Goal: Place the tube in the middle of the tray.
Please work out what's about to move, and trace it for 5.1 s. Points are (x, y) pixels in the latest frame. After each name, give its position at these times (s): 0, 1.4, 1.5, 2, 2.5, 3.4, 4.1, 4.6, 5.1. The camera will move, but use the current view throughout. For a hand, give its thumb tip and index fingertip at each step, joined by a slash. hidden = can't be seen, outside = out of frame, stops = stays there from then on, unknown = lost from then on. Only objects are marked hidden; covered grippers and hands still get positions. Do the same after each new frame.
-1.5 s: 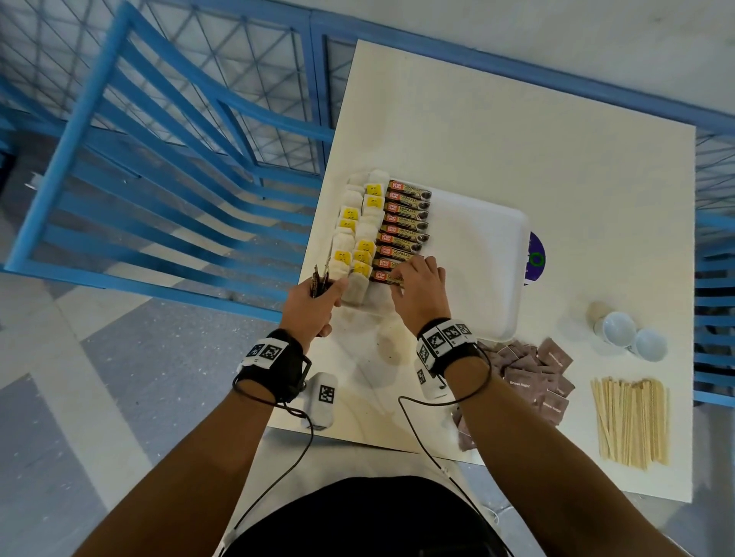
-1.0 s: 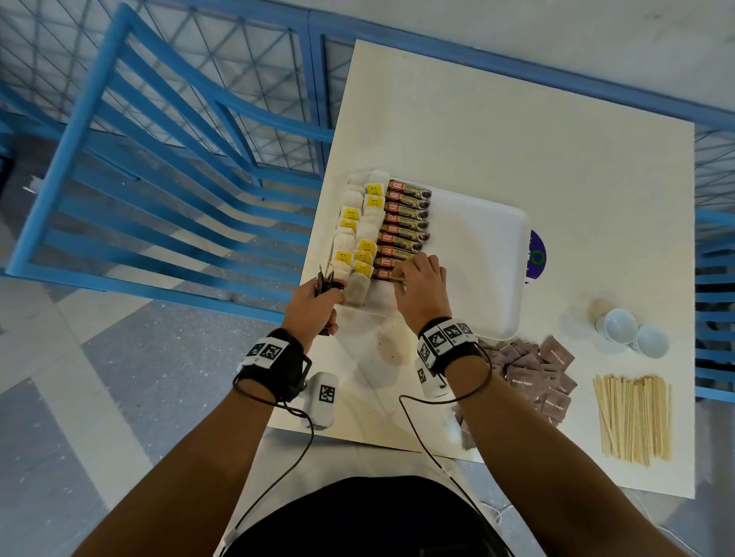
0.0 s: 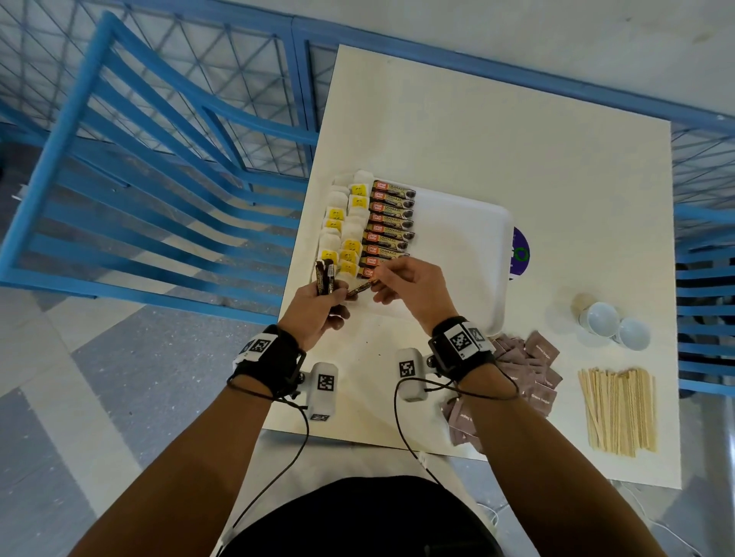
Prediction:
black and red coffee stick sachet: (363, 288) (380, 297) (376, 296) (371, 283) hidden hidden (372, 286) stops
black and red coffee stick sachet: (327, 276) (323, 287) (320, 286) (326, 280) (350, 293) (373, 290) (381, 302) (369, 297) (369, 295)
black and red coffee stick sachet: (320, 278) (314, 291) (311, 291) (317, 286) (338, 298) (353, 302) (316, 291) (314, 290) (321, 305)
left hand: (343, 292)/(347, 290) (336, 289)/(333, 304) (334, 289)/(329, 302) (328, 295)/(338, 295) (356, 301)/(356, 299) (367, 303)/(365, 313) (329, 286)/(323, 306) (322, 290)/(323, 299) (316, 301)/(337, 297)
right hand: (380, 270)/(379, 272) (379, 299)/(384, 291) (380, 299)/(383, 295) (376, 289)/(380, 284) (364, 266)/(365, 281) (372, 280)/(378, 277) (378, 301)/(383, 291) (373, 298)/(375, 291) (377, 299)/(378, 295)

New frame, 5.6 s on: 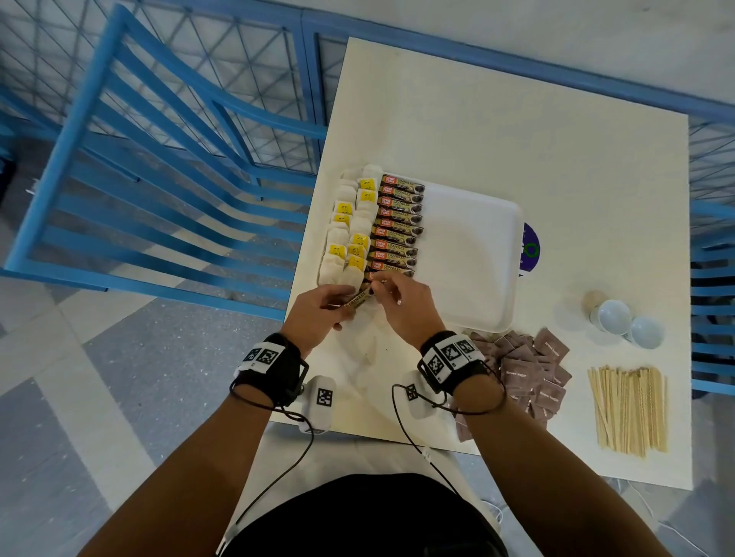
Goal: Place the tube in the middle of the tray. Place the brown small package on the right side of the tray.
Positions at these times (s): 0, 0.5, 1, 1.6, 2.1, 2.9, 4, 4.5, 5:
black and red coffee stick sachet: (358, 295) (367, 295) (384, 304) stops
bunch of brown packets: (532, 348) (532, 348) (532, 348) (532, 348) (532, 348) (532, 348) (513, 363) (524, 351) (460, 320)
left hand: (351, 312)/(353, 291) (344, 302)/(352, 297) (341, 304)/(346, 309) (335, 306)/(341, 310) (334, 304)/(340, 307) (358, 307)/(365, 306) (483, 381)/(480, 367) (473, 351)/(479, 345) (473, 295)/(480, 298)
right hand: (376, 284)/(372, 279) (384, 281)/(382, 281) (386, 311)/(391, 295) (391, 299)/(391, 297) (389, 298)/(389, 296) (412, 308)/(408, 305) (519, 379)/(527, 359) (558, 349)/(561, 337) (480, 304)/(486, 293)

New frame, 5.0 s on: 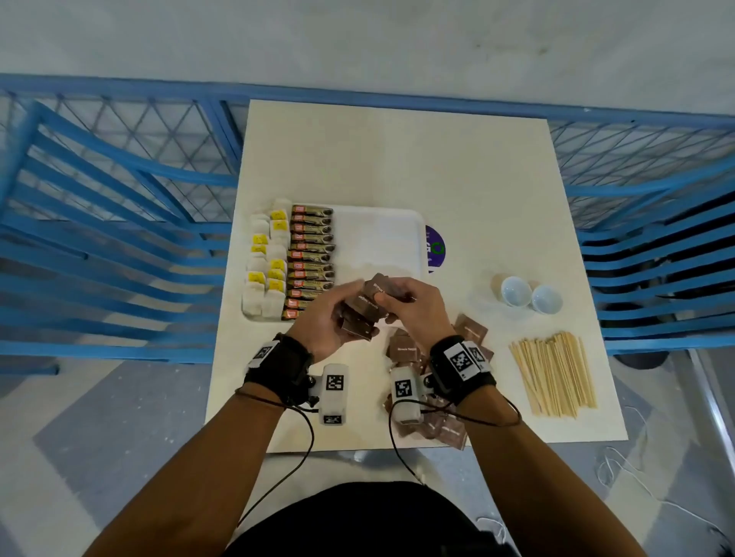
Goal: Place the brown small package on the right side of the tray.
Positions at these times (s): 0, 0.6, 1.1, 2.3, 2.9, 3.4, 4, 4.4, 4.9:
bunch of brown packets: (361, 312) (323, 306) (341, 294) (286, 264) (289, 264) (290, 252) (285, 246) (287, 245) (278, 262)
small brown packet: (387, 287) (350, 280) (359, 267) (343, 207) (342, 208) (335, 193) stops
small brown packet: hidden hidden hidden hidden hidden hidden (302, 224) (310, 228) (341, 216)
left hand: (363, 287)/(377, 291) (338, 281)/(346, 280) (351, 267)/(351, 267) (293, 248)/(295, 256) (301, 263)/(306, 253) (298, 249)/(297, 247) (299, 240)/(296, 239) (302, 242)/(301, 241) (287, 259)/(293, 257)
right hand: (377, 296)/(383, 286) (343, 291)/(350, 290) (367, 269)/(365, 269) (350, 214)/(352, 207) (352, 218)/(362, 203) (329, 222)/(328, 222) (310, 232)/(312, 232) (314, 235)/(315, 232) (347, 219)/(350, 217)

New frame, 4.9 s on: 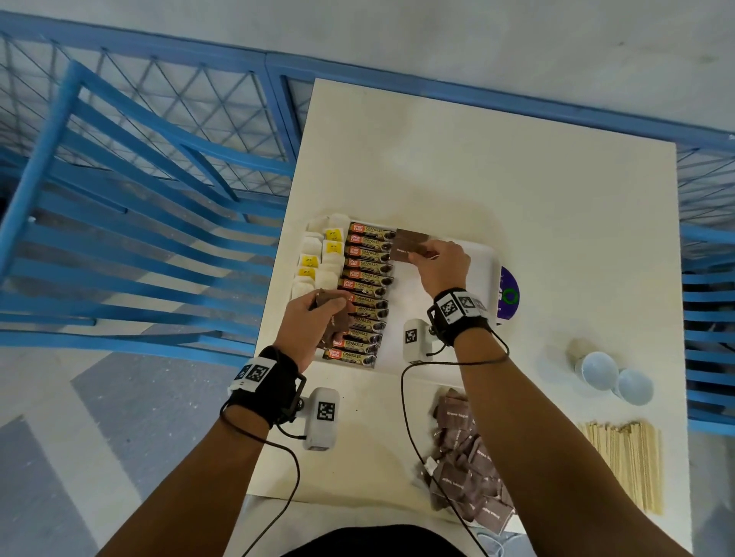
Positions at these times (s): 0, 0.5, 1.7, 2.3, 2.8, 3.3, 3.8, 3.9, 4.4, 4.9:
bunch of brown packets: (333, 312) (334, 313) (337, 306) (340, 308) (329, 313) (330, 314) (342, 314) (349, 312) (338, 307) (344, 306)
small brown packet: hidden hidden (368, 288) (373, 284) (410, 259) (409, 257) stops
left hand: (342, 302)/(349, 299) (342, 302)/(349, 299) (358, 300)/(356, 295) (348, 287)/(351, 292) (345, 293)/(348, 299) (345, 298)/(350, 300) (351, 315)/(357, 301) (356, 312)/(360, 299) (357, 306)/(353, 294) (362, 301)/(356, 293)
right hand: (413, 252)/(416, 248) (416, 251)/(420, 246) (369, 288)/(372, 284) (373, 286)/(376, 280) (417, 260)/(420, 255) (413, 258)/(425, 250) (421, 260)/(428, 253) (396, 271)/(396, 267) (378, 284)/(380, 285) (376, 289)/(382, 294)

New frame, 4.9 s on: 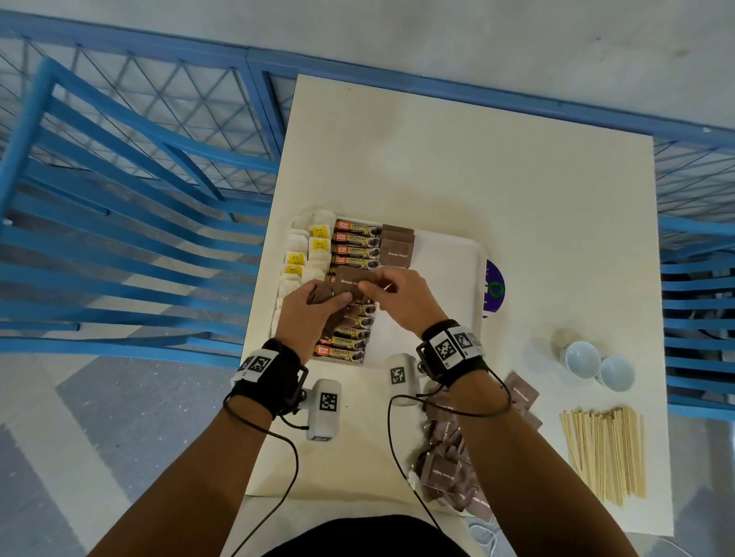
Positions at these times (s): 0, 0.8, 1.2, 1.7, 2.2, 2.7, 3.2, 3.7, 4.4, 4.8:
bunch of brown packets: (331, 302) (334, 315) (333, 314) (337, 312) (336, 324) (328, 324) (327, 328) (328, 330) (342, 317) (340, 314)
small brown packet: (355, 281) (395, 260) (393, 261) (394, 253) stops
small brown packet: hidden hidden hidden hidden (351, 302) (393, 273) (393, 270) stops
left hand: (349, 297)/(343, 289) (342, 308)/(343, 303) (342, 308)/(343, 303) (350, 301)/(343, 299) (337, 282)/(351, 293) (331, 284)/(346, 302) (330, 292)/(343, 307) (335, 310)/(342, 308) (344, 315)/(348, 301) (340, 294)/(345, 300)
right hand: (362, 284)/(368, 290) (400, 262)/(411, 272) (401, 260)/(412, 262) (397, 267)/(399, 270) (358, 293)/(360, 291) (404, 274)/(407, 273) (398, 269)/(404, 268) (401, 265)/(416, 262) (367, 297)/(370, 295) (368, 299)/(371, 296)

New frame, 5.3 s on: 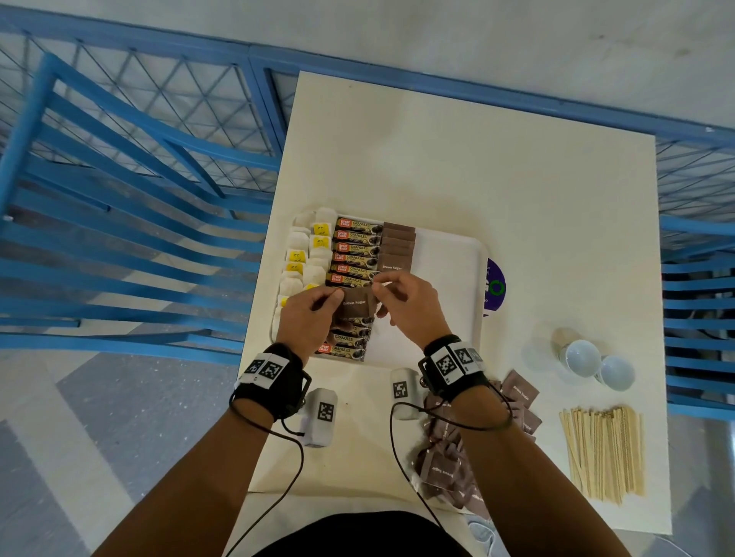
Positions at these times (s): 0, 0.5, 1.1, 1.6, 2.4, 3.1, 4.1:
bunch of brown packets: (348, 306) (350, 309) (348, 308) (345, 304) (330, 312) (337, 312) hidden
small brown packet: (357, 302) (362, 305) (355, 306) (362, 292) (393, 276) stops
left hand: (339, 292)/(344, 293) (343, 295)/(346, 294) (336, 297)/(339, 298) (344, 290)/(347, 288) (335, 298)/(341, 299) (337, 322)/(347, 303) (357, 299)/(355, 296)
right hand: (376, 285)/(375, 282) (364, 303)/(374, 291) (384, 281)/(377, 281) (368, 297)/(371, 290) (398, 276)/(408, 277) (410, 275)/(419, 272) (386, 299)/(388, 294)

